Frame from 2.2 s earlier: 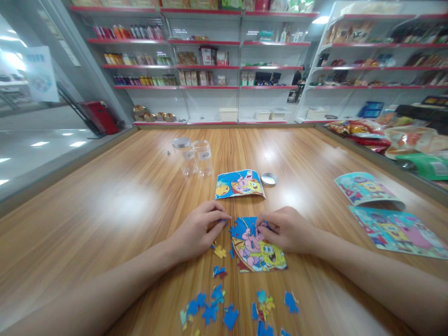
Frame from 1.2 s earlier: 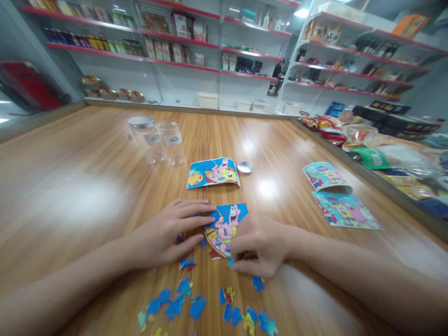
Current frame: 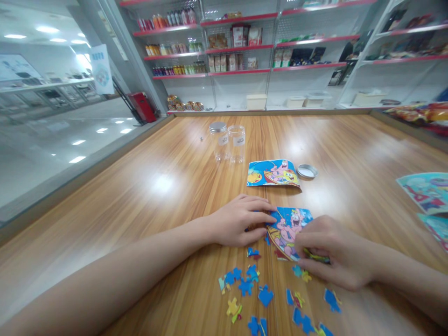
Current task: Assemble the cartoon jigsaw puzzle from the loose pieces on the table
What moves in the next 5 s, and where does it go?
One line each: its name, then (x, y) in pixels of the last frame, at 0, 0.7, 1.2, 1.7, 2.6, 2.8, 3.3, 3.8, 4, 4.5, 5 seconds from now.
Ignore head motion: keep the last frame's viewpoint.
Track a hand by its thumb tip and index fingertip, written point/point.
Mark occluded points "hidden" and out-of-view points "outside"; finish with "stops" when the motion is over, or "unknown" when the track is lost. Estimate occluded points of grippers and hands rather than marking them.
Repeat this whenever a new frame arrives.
blue jigsaw piece: (258, 327) (258, 327) (258, 327) (260, 272) (263, 215) (263, 215) (261, 213) (263, 215) stops
left hand: (266, 233)/(278, 224) (267, 229)/(277, 223) (270, 311)/(258, 306) (261, 323)/(264, 326) (262, 209)/(265, 211) (262, 209)/(267, 212) (263, 213)/(269, 212) (263, 211)/(265, 212) (263, 211)/(264, 212) (262, 211)/(265, 212) (255, 213)/(267, 220)
right hand: (300, 261)/(310, 264) (303, 263)/(309, 264) (305, 264)/(306, 264) (303, 264)/(306, 263) (300, 275)/(301, 274) (298, 273)/(300, 274) (298, 272)/(301, 273) (298, 273)/(303, 274) (297, 272)/(301, 273) (297, 272)/(302, 273) (297, 268)/(302, 269)

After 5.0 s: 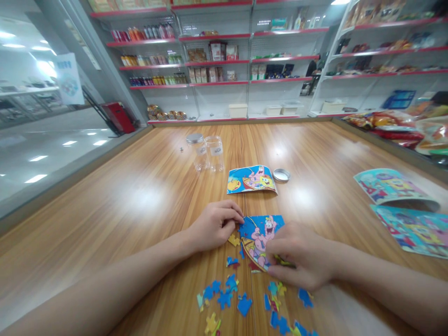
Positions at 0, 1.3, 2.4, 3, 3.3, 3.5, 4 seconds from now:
blue jigsaw piece: (242, 222) (245, 223) (252, 222) stops
left hand: (234, 220)/(246, 226) (234, 225)/(247, 229) (231, 231)/(252, 224) (235, 236)/(255, 225) (237, 234)/(256, 225) (238, 235)/(256, 225) (235, 230)/(252, 223)
right hand: (274, 270)/(279, 270) (266, 240)/(276, 243) (268, 244)/(271, 247) stops

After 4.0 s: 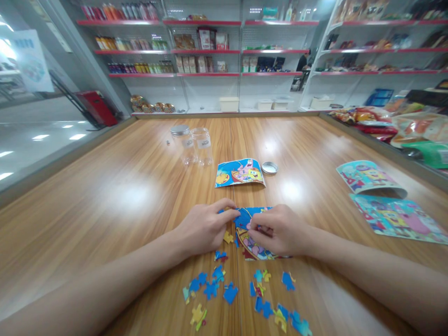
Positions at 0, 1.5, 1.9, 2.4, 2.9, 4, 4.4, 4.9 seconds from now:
partly assembled cartoon jigsaw puzzle: (259, 232) (263, 242) stops
left hand: (223, 222)/(240, 215) (236, 227)/(242, 225) (238, 228)/(243, 226) (235, 228)/(245, 221) (226, 227)/(244, 224) (222, 227)/(241, 225) (237, 223)/(241, 214) (236, 220)/(239, 215)
right hand: (253, 232)/(256, 236) (251, 228)/(248, 219) (251, 228)/(247, 219) (251, 227)/(248, 220) (251, 229)/(247, 220) (257, 222)/(255, 225) (248, 228)/(244, 216) (248, 228)/(245, 219)

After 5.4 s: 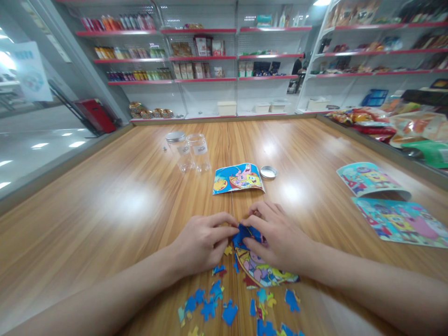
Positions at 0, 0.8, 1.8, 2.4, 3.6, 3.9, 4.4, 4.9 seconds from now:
left hand: (227, 235)/(241, 234) (224, 237)/(241, 232) (233, 247)/(241, 243) (235, 255)/(242, 251) (235, 256)/(241, 252) (236, 254)/(245, 250) stops
right hand: (247, 238)/(244, 228) (247, 238)/(243, 227) (249, 238)/(243, 228) (250, 235)/(247, 231) (244, 225)/(243, 226) (246, 225)/(244, 226) (247, 224)/(244, 218) (247, 221)/(244, 215)

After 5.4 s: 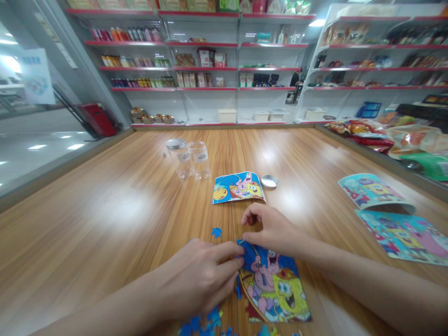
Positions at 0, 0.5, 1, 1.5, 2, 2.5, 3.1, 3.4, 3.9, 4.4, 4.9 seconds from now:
left hand: (238, 272)/(247, 268) (239, 272)/(248, 269) (229, 260)/(243, 252) (232, 265)/(246, 255) (234, 267)/(247, 257) (236, 266)/(248, 255) (237, 269)/(249, 255) (236, 269)/(248, 256) (238, 267)/(249, 256) (233, 268)/(247, 254) (241, 242)/(244, 242)
right hand: (248, 234)/(245, 225) (248, 235)/(245, 228) (248, 234)/(246, 228) (255, 244)/(248, 234) (254, 244)/(251, 241) stops

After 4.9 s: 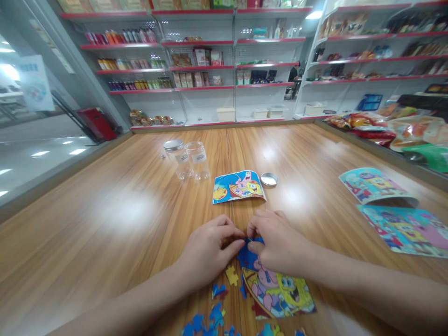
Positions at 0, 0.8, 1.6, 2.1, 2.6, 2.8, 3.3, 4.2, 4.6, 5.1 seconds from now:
partly assembled cartoon jigsaw puzzle: (274, 276) (273, 276) (275, 275) (276, 273) (276, 273) (276, 273) (275, 272) (271, 264) stops
blue jigsaw piece: (246, 244) (243, 243) (245, 246) (244, 244) (243, 242) (242, 242) (242, 242) (240, 236) stops
left hand: (241, 241)/(245, 241) (240, 252)/(249, 250) (233, 269)/(252, 261) (230, 271)/(251, 265) (234, 275)/(250, 267) (236, 277)/(251, 269) (233, 273)/(249, 265) (250, 296)/(268, 260) (251, 317)/(269, 253) (253, 316)/(270, 253)
right hand: (255, 245)/(251, 240) (254, 238)/(254, 230) (249, 238)/(253, 230) (250, 233)/(254, 232) (248, 234)/(254, 233) (247, 235)/(255, 233) (246, 232)/(258, 233) unknown

